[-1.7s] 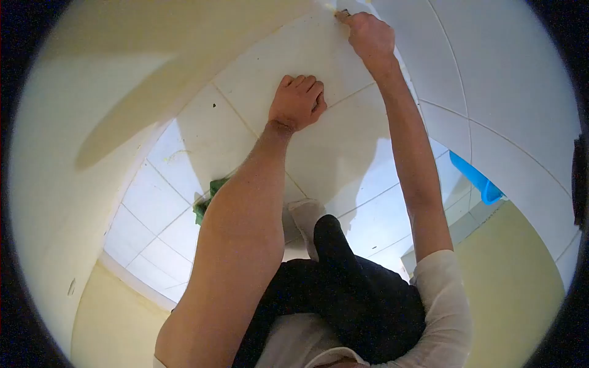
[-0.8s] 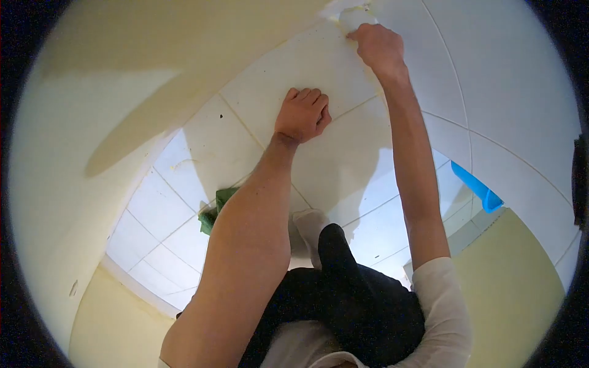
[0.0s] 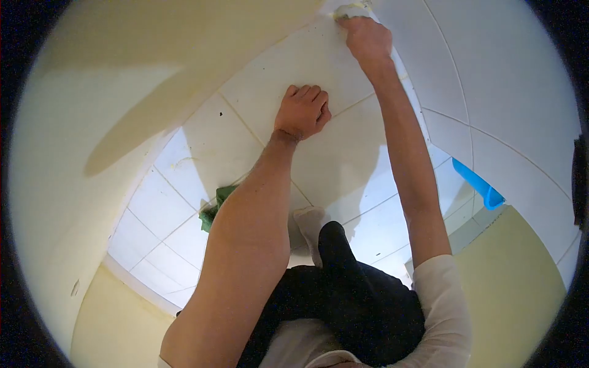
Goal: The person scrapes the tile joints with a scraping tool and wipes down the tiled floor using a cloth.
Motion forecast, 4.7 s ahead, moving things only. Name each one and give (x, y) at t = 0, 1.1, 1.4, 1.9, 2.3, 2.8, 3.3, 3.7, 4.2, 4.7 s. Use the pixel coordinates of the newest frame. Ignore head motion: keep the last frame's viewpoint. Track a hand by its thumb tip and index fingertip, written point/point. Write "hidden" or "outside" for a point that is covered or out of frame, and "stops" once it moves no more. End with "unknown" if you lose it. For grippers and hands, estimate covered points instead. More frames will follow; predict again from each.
small metal scraper: (342, 20) (343, 21) (343, 17) (356, 35) (358, 38) (384, 73) (398, 100) (400, 85) (393, 127) (405, 135)
right hand: (357, 32)/(341, 23) (350, 28)/(350, 25) (350, 24)/(347, 20) (363, 38)/(353, 32) (376, 54)/(359, 43) (396, 82)/(378, 70) (406, 116)/(397, 95) (397, 106)/(398, 88) (398, 139)/(399, 132) (407, 144)/(410, 136)

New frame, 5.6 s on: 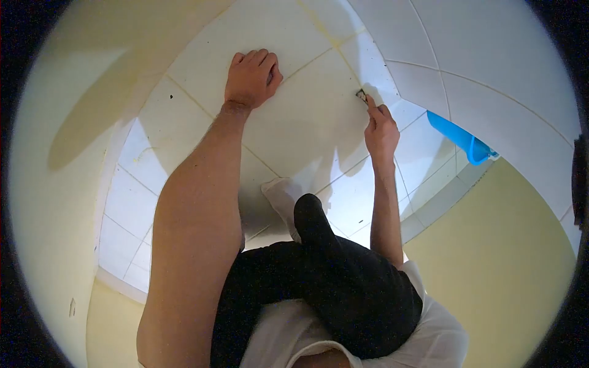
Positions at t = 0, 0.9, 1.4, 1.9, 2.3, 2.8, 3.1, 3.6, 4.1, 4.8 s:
small metal scraper: (363, 96) (342, 65) (330, 48) (321, 39) (324, 42) (326, 42) (327, 36) (329, 29) (325, 24) (323, 22)
right hand: (374, 113)/(367, 93) (354, 87)/(344, 64) (345, 71)/(332, 46) (337, 57)/(325, 41) (334, 64)/(325, 40) (336, 52)/(328, 38) (331, 44)/(327, 32) (336, 38)/(333, 35) (331, 35)/(330, 30) (327, 31)/(328, 24)

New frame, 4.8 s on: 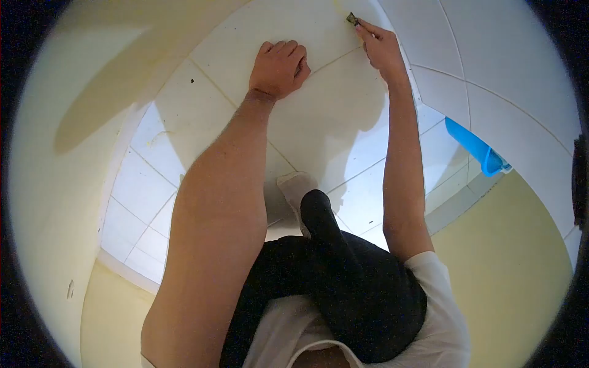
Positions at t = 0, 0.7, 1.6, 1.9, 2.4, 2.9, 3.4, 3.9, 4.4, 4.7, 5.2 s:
small metal scraper: (353, 20) (351, 17) (362, 41) (367, 49) (365, 47) (361, 45) (366, 46) (365, 44) (366, 43) (360, 49) (370, 43)
right hand: (357, 29)/(357, 23) (358, 26)/(357, 20) (364, 48)/(366, 37) (373, 59)/(369, 47) (379, 60)/(371, 46) (373, 64)/(363, 45) (374, 63)/(369, 45) (374, 63)/(367, 42) (376, 66)/(369, 41) (377, 69)/(365, 54) (382, 58)/(376, 42)

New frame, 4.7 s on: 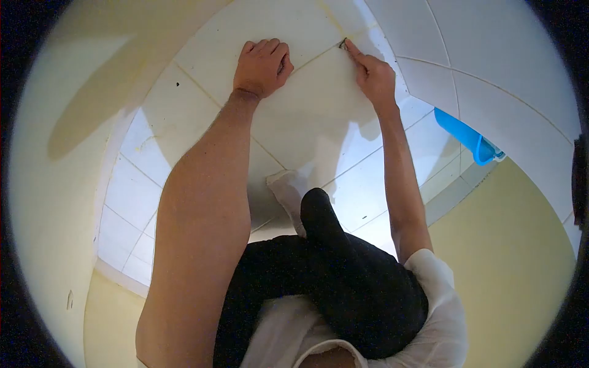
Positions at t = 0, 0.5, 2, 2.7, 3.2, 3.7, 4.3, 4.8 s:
small metal scraper: (344, 44) (354, 37) (371, 23) (342, 40) (365, 34) (344, 35) (344, 25) (341, 20)
right hand: (362, 63)/(350, 48) (367, 51)/(360, 36) (354, 37)/(369, 29) (339, 64)/(353, 45) (363, 59)/(364, 33) (368, 56)/(356, 30) (356, 51)/(344, 26) (350, 41)/(344, 23)

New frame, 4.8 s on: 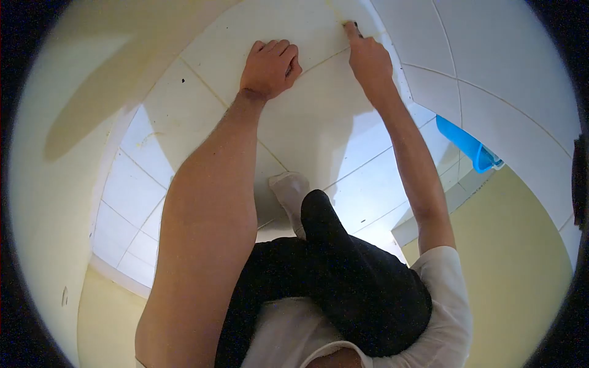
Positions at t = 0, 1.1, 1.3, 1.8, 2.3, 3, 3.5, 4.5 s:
small metal scraper: (351, 26) (344, 14) (342, 11) outside (340, 5) outside outside outside
right hand: (359, 47)/(353, 29) (345, 26)/(345, 21) (342, 26)/(342, 20) (339, 14)/(339, 12) (334, 14)/(337, 14) (321, 3)/outside outside outside

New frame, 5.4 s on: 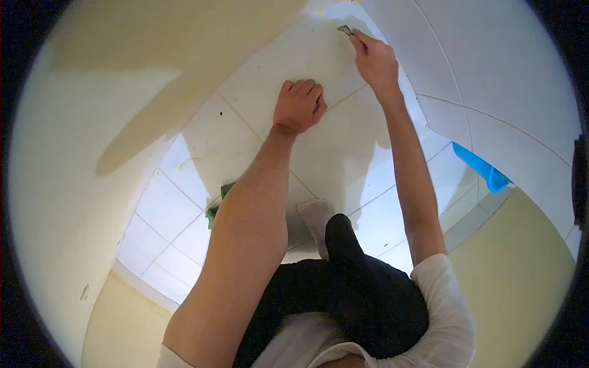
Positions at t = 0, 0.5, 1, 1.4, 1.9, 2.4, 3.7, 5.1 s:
small metal scraper: (347, 31) (345, 47) (335, 35) (343, 44) (340, 41) (346, 35) (335, 37) (333, 36)
right hand: (354, 41)/(355, 36) (360, 65)/(350, 51) (353, 49)/(341, 37) (356, 49)/(342, 38) (352, 45)/(347, 36) (351, 42)/(348, 55) (340, 43)/(348, 49) (346, 49)/(347, 46)

